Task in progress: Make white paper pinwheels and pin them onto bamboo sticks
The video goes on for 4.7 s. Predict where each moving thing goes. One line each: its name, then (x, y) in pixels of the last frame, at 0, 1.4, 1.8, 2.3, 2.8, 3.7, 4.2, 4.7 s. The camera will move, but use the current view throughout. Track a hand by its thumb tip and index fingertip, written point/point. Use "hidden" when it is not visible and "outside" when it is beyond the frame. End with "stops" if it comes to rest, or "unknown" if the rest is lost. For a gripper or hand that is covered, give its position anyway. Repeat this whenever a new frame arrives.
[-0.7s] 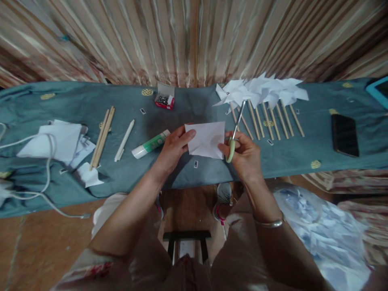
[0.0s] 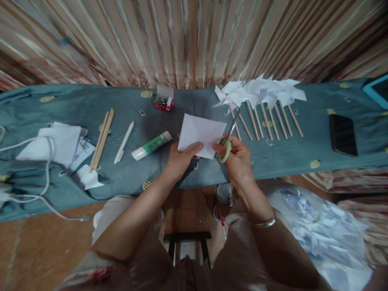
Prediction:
white paper square: (202, 135) (186, 125) (186, 125) (186, 126) (187, 126) (186, 125) (189, 126) (191, 128)
green-handled scissors: (229, 137) (206, 166) stops
left hand: (205, 144)/(199, 146) (190, 130)/(187, 129) (190, 130)/(187, 128) (190, 131)/(186, 129) (191, 132)/(187, 129) (189, 132)/(186, 130) (194, 138)/(191, 136) (196, 139)/(192, 136)
right hand: (211, 145)/(220, 139) (198, 178)/(198, 172) (199, 177)/(199, 173) (199, 178)/(199, 172) (197, 178)/(199, 172) (197, 177)/(199, 171) (198, 175)/(199, 170) (197, 174)/(201, 169)

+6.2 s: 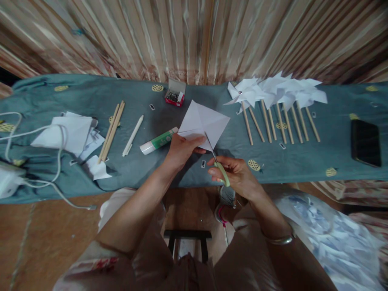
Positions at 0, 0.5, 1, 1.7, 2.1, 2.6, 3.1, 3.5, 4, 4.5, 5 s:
white paper square: (204, 125) (203, 126) (192, 113) (223, 146) (231, 140) (238, 135) (237, 129) (215, 129) (188, 112) stops
green-handled scissors: (217, 162) (217, 161) (231, 159) (260, 127) (269, 124) (278, 123) (279, 120) (252, 121) (216, 156) (211, 159) (209, 159)
left hand: (210, 138)/(204, 134) (209, 138)/(205, 135) (197, 128)/(191, 129) (216, 154)/(215, 154) (216, 150)/(214, 153) (211, 144)/(210, 149) (205, 137)/(204, 139) (213, 128)/(211, 130) (178, 108)/(183, 111) (178, 112)/(186, 111) (178, 115)/(186, 112)
right hand: (206, 173)/(209, 168) (207, 173)/(209, 168) (222, 170)/(222, 167) (234, 137)/(243, 132) (243, 132)/(251, 128) (251, 129)/(261, 125) (252, 124)/(261, 122) (228, 122)/(234, 124) (211, 158)/(204, 158) (203, 167)/(200, 166) (201, 167)/(200, 166)

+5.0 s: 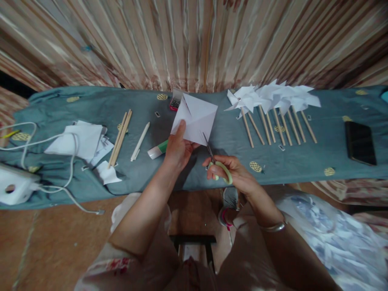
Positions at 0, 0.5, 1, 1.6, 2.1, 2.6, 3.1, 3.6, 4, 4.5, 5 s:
white paper square: (195, 119) (195, 119) (194, 119) (198, 121) (198, 122) (199, 123) (201, 124) (201, 124) (200, 124) (196, 121) (191, 122)
green-handled scissors: (214, 161) (213, 161) (213, 161) (214, 159) (214, 160) (214, 159) (215, 159) (215, 159) (214, 158) (215, 162) (233, 159)
left hand: (184, 121)/(190, 118) (184, 121)/(190, 118) (185, 119)/(189, 118) (188, 123)/(196, 123) (187, 125)/(196, 122) (189, 123)/(196, 123) (189, 126)/(200, 128) (190, 125)/(199, 127) (191, 121)/(198, 125) (185, 122)/(192, 121) (185, 119)/(190, 120)
right hand: (208, 169)/(206, 168) (206, 171)/(206, 169) (205, 172)/(205, 169) (205, 169)/(206, 168) (204, 169)/(207, 169) (205, 168)/(208, 168) (205, 168)/(207, 168) (205, 168)/(208, 168) (202, 169)/(208, 169) (207, 170)/(209, 172) (227, 167)/(222, 168)

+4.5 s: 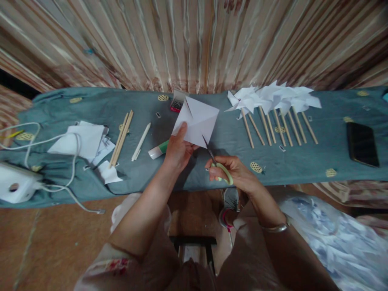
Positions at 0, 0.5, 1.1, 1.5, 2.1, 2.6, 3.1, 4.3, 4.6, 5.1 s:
white paper square: (196, 121) (192, 123) (214, 141) (220, 152) (218, 137) (209, 127) (195, 119) (199, 121) stops
green-handled scissors: (215, 162) (233, 159) (257, 136) (250, 136) (252, 134) (238, 141) (213, 167) (214, 164) stops
left hand: (186, 123)/(192, 121) (186, 120)/(190, 120) (208, 134)/(208, 135) (216, 144)/(213, 148) (236, 155)/(226, 142) (212, 139)/(207, 137) (200, 130)/(194, 130) (202, 132)/(196, 135) stops
right hand: (207, 170)/(209, 172) (227, 167)/(222, 168) (241, 140)/(240, 140) (231, 144)/(237, 142) (233, 135)/(239, 136) (221, 144)/(226, 143) (204, 177)/(205, 175) (206, 170)/(206, 174) (205, 170)/(205, 172) (204, 172)/(206, 173)

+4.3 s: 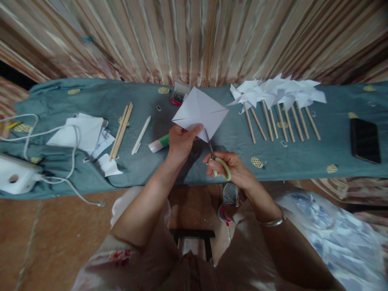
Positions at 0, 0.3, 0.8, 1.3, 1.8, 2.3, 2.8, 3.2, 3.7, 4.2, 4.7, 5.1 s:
white paper square: (200, 114) (200, 114) (199, 114) (200, 115) (198, 115) (199, 116) (202, 117) (203, 117) (204, 118) (202, 118) (202, 118) (193, 110)
green-handled scissors: (215, 158) (214, 156) (214, 155) (215, 155) (214, 155) (216, 153) (218, 152) (219, 152) (219, 152) (218, 152) (217, 151) (223, 154)
left hand: (203, 125)/(197, 128) (203, 125)/(197, 126) (203, 125)/(197, 127) (204, 125)/(198, 128) (203, 125)/(197, 128) (203, 127)/(199, 130) (206, 128)/(199, 134) (207, 129)/(199, 136) (207, 130)/(199, 136) (207, 130)/(198, 137) (206, 129)/(199, 134) (197, 124)/(193, 120)
right hand: (207, 163)/(206, 168) (206, 163)/(206, 166) (205, 165)/(206, 167) (204, 165)/(206, 165) (204, 163)/(206, 166) (203, 165)/(207, 165) (205, 161)/(207, 164) (205, 162)/(207, 163) (204, 162)/(209, 163) (203, 161)/(208, 163) (202, 163)/(207, 163) (211, 163)/(217, 155)

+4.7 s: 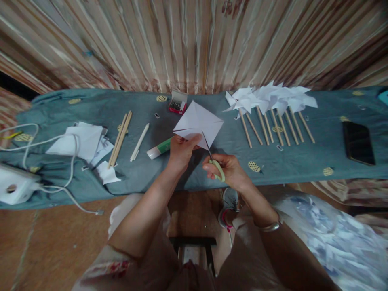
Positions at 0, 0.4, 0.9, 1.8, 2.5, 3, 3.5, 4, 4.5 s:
white paper square: (198, 125) (189, 118) (201, 126) (214, 141) (216, 141) (221, 137) (209, 148) (204, 151) (205, 151)
green-handled scissors: (212, 158) (219, 160) (235, 144) (248, 142) stops
green and white glue stick: (161, 149) (161, 149) (161, 149) (161, 149) (161, 149) (161, 149) (161, 149) (167, 144) (193, 158)
left hand: (203, 136)/(196, 140) (194, 131)/(190, 127) (197, 135)/(194, 140) (208, 147)/(207, 146) (208, 151)/(206, 153) (204, 152)/(202, 156) (173, 141)/(171, 141) (169, 150)/(167, 142) (197, 152)/(194, 162)
right hand: (199, 169)/(205, 168) (209, 169)/(215, 160) (236, 150)/(241, 140) (227, 139)/(222, 143) (214, 140)/(216, 139) (218, 136)/(220, 134) (206, 146)/(209, 148) (208, 145)/(214, 138) (197, 159)/(193, 153)

